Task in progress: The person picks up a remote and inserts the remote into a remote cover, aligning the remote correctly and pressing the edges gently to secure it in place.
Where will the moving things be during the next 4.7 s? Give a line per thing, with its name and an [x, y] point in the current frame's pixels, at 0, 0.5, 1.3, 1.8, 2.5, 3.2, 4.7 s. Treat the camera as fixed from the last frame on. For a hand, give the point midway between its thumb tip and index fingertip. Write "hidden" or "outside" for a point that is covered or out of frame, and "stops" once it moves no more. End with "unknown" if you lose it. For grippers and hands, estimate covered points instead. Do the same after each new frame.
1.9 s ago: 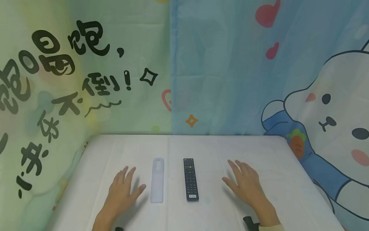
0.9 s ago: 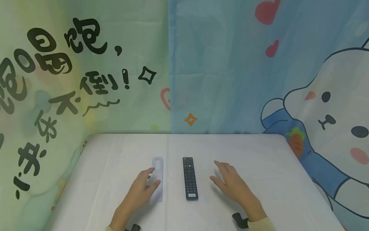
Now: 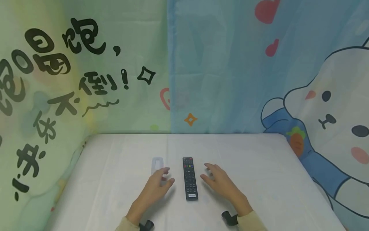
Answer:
black remote control: [190, 178] [190, 178] [190, 179] [189, 178] [188, 174] [185, 172] [184, 168]
left hand: [185, 169] [194, 168] [197, 170] [196, 172] [195, 168] [192, 166] [187, 167]
right hand: [213, 165] [210, 167] [204, 169] [204, 170] [203, 168] [199, 167] [198, 166]

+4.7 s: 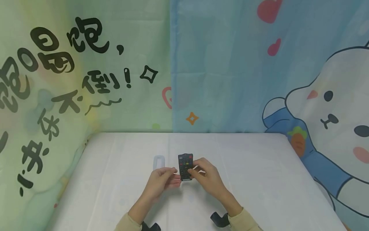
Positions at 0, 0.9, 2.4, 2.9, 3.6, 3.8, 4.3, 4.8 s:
black remote control: [186, 167] [183, 174] [184, 174] [183, 172] [178, 151] [174, 146] [169, 144] [168, 144]
left hand: [189, 166] [194, 169] [193, 168] [189, 166] [166, 160] stops
right hand: [200, 165] [199, 169] [198, 164] [196, 162] [192, 145] [189, 140] [185, 138] [182, 139]

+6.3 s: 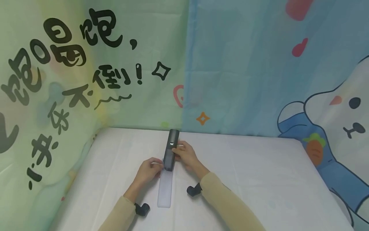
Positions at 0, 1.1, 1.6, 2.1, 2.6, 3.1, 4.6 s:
translucent remote cover: [165, 184] [168, 198] [171, 202] [177, 200] [182, 204] [183, 203] [181, 198]
left hand: [176, 160] [181, 163] [183, 165] [183, 165] [185, 163] [187, 161] [189, 162]
right hand: [186, 144] [187, 146] [189, 148] [197, 162] [194, 169] [194, 168] [195, 166]

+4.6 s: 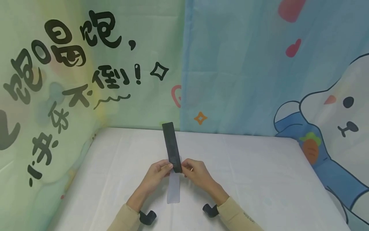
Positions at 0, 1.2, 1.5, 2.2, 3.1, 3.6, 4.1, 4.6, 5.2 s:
black remote control: [172, 148] [175, 148] [178, 151] [180, 157] [176, 155] [173, 156] [176, 157] [173, 156] [179, 157]
translucent remote cover: [174, 184] [178, 189] [176, 193] [180, 197] [173, 194] [169, 194] [179, 196] stops
right hand: [192, 164] [194, 165] [195, 156] [190, 151] [194, 156] [194, 172] [196, 163] [193, 163] [189, 156]

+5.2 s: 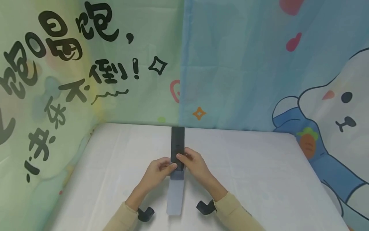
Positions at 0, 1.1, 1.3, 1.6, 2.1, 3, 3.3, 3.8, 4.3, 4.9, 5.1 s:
translucent remote cover: [176, 190] [172, 184] [176, 186] [178, 192] [176, 188] [180, 186] [179, 184] [179, 188] [180, 186] [177, 184] [174, 181]
left hand: [189, 160] [185, 156] [187, 157] [190, 154] [185, 149] [186, 149] [186, 148] [185, 150] [186, 153] stops
right hand: [188, 152] [191, 152] [193, 152] [190, 155] [194, 162] [194, 154] [193, 157] [192, 156] [192, 150] stops

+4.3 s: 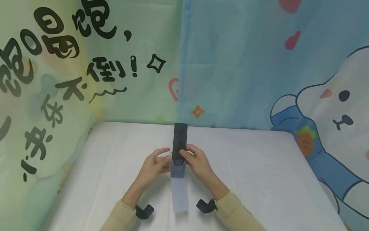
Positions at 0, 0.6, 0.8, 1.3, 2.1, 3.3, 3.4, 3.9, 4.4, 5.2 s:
black remote control: [179, 150] [180, 151] [181, 149] [178, 154] [174, 151] [175, 151] [174, 151] [174, 153] [179, 152] [180, 158]
translucent remote cover: [179, 185] [176, 182] [173, 179] [176, 187] [176, 184] [179, 184] [178, 182] [178, 185] [180, 183] [179, 191]
left hand: [184, 151] [184, 154] [185, 152] [187, 150] [185, 148] [187, 148] [186, 148] [186, 149] [184, 159] [187, 161]
right hand: [191, 148] [192, 151] [193, 150] [191, 152] [194, 158] [193, 148] stops

